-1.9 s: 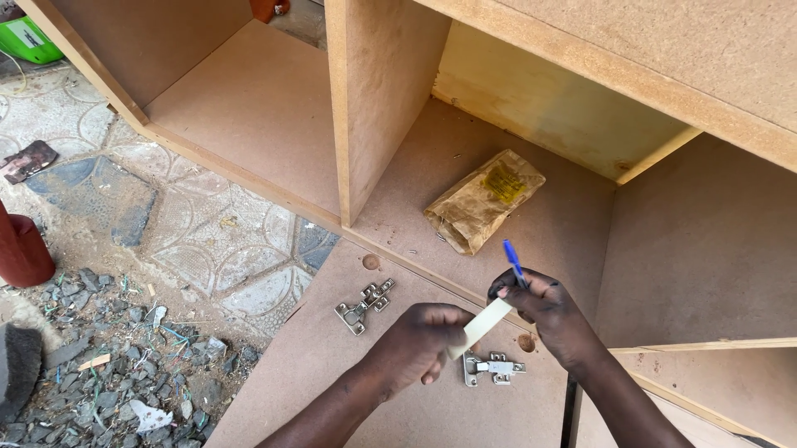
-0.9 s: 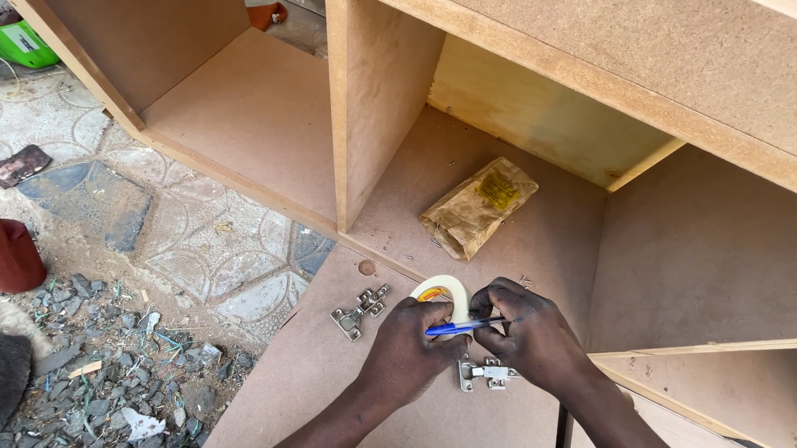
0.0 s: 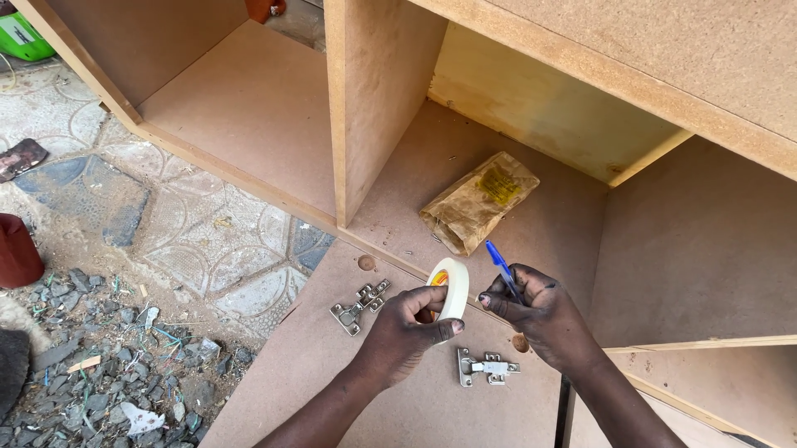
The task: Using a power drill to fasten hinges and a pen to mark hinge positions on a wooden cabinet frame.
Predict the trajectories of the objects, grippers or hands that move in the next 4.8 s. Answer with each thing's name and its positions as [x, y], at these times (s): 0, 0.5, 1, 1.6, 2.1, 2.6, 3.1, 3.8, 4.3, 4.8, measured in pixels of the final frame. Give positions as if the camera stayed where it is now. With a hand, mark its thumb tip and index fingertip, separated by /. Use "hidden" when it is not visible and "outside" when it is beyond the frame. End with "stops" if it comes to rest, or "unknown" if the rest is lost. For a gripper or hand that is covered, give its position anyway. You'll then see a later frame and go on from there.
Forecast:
roll of white masking tape: [448, 291] [453, 287] [455, 281] [468, 291] [464, 290] [407, 282] [336, 273] [214, 230] [281, 227] [443, 279]
blue ballpoint pen: [504, 270] [503, 263] [506, 258] [491, 266] [492, 262] [502, 264] [453, 310] [322, 237] [359, 239] [472, 297]
left hand: [457, 333]/[452, 296] [457, 327]/[457, 295] [449, 322]/[457, 297] [438, 320]/[457, 316] [432, 322]/[455, 314] [406, 304]/[418, 291] [344, 298]/[351, 276] [237, 254]/[228, 222] [298, 265]/[291, 224] [430, 301]/[431, 264]
right hand: [484, 304]/[491, 304] [489, 295]/[490, 301] [495, 290]/[484, 279] [469, 299]/[473, 316] [473, 290]/[471, 308] [484, 299]/[485, 301] [451, 338]/[465, 350] [318, 273]/[314, 266] [341, 262]/[339, 267] [456, 335]/[454, 300]

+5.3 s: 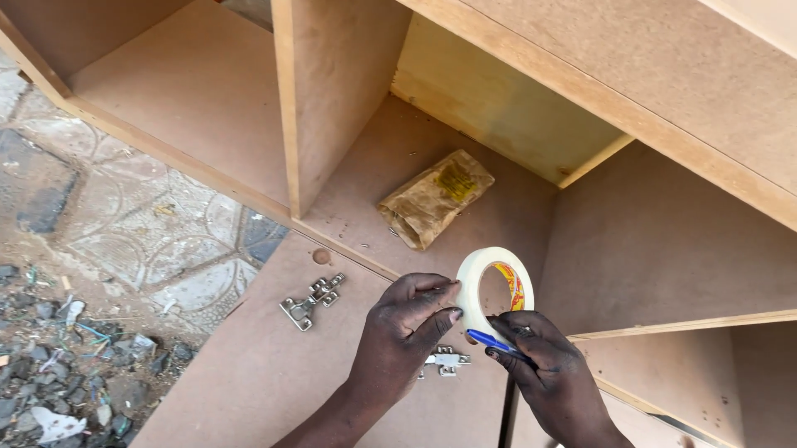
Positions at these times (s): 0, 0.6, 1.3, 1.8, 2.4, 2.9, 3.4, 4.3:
roll of white masking tape: [494, 291] [505, 320] [486, 339] [483, 358] [492, 316] [483, 310] [479, 306] [447, 304]
blue ballpoint pen: [498, 346] [521, 356] [509, 328] [515, 326] [549, 310] [547, 299] [534, 308] [588, 282]
short strip of masking tape: hidden hidden hidden hidden hidden [524, 323] [525, 331] [557, 302]
left hand: [453, 320]/[459, 291] [478, 308]/[474, 299] [474, 308]/[472, 306] [489, 338]/[492, 336] [491, 334]/[490, 334] [494, 330]/[490, 314] [500, 336]/[496, 314] [460, 322]/[456, 304]
right hand: [497, 360]/[489, 334] [511, 375]/[512, 356] [491, 356]/[504, 310] [497, 347]/[492, 346] [517, 331]/[510, 329] [516, 331]/[534, 321] [519, 342]/[526, 331] [550, 307]/[544, 303]

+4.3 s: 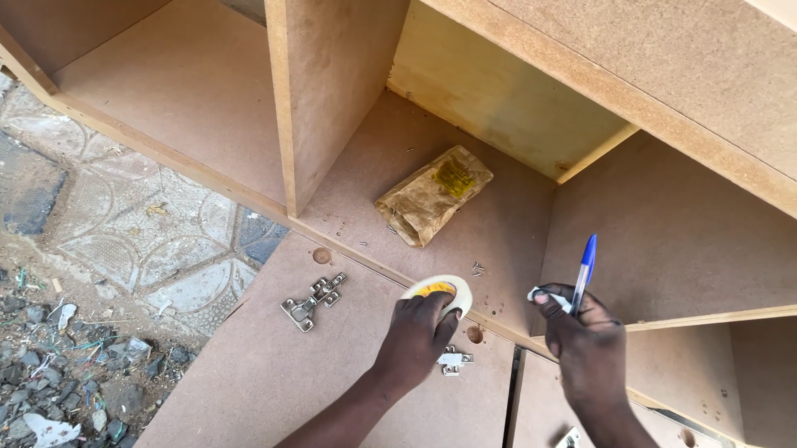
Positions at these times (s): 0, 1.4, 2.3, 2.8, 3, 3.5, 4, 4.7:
roll of white masking tape: [437, 300] [441, 264] stops
blue ballpoint pen: [583, 276] [482, 297] [466, 298] [452, 303] [455, 302] [448, 310] [430, 331] [451, 301]
silver metal cabinet hinge: [314, 300] [345, 279] [408, 335] [426, 341] [426, 341] [426, 344] [424, 340] [430, 337]
short strip of masking tape: [550, 297] [459, 326] [463, 325] [447, 334] [446, 332] [444, 333] hidden hidden
left hand: [453, 319]/[449, 300] [341, 281]/[335, 276] [418, 315]/[424, 307] [432, 313]/[449, 314] [432, 314]/[450, 314] [432, 315]/[445, 321] [437, 306]/[451, 316] [452, 348]/[456, 324]
right hand: [543, 302]/[538, 299] [471, 329]/[465, 327] [463, 330]/[463, 323] [457, 334]/[459, 334] [457, 334]/[462, 334] [455, 340]/[461, 331] [462, 340]/[465, 330] [457, 334]/[467, 328]

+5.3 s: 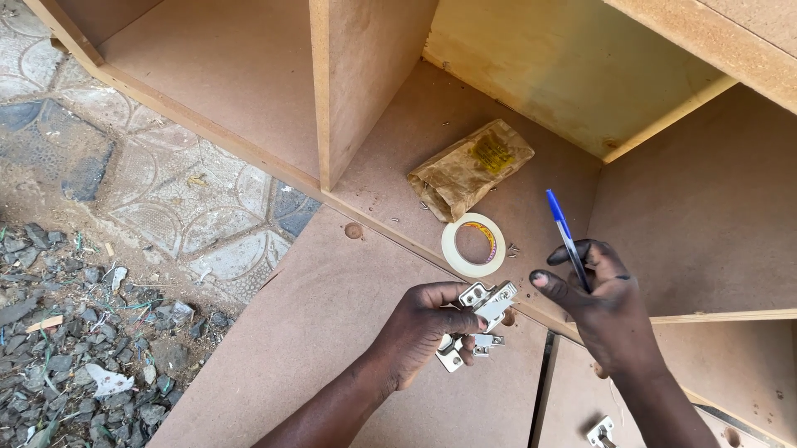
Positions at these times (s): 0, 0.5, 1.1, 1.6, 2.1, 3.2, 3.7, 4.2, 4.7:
blue ballpoint pen: [568, 240] [511, 269] [514, 271] [521, 303] [512, 308] [506, 259] [591, 237] [635, 366] [654, 352]
silver metal cabinet hinge: [476, 320] [477, 318] [474, 328] [476, 330] [473, 333] [477, 328] [471, 306] [486, 312] [505, 328]
short strip of masking tape: [491, 311] [487, 310] [489, 315] [490, 316] hidden [488, 316] [479, 296] [494, 305] [512, 324]
left hand: [478, 325]/[489, 305] [483, 326]/[488, 305] [487, 322]/[486, 312] [484, 332]/[491, 314] [479, 323]/[486, 318] [481, 340]/[495, 312] [461, 327]/[480, 287] [478, 332]/[503, 290] [498, 347]/[523, 308]
right hand: [534, 282]/[557, 265] [494, 299]/[497, 300] [503, 292]/[500, 314] [507, 310]/[497, 301] [499, 322]/[491, 323] [500, 287]/[489, 291] [566, 261]/[559, 281] [550, 350]/[526, 328] [534, 356]/[530, 340]

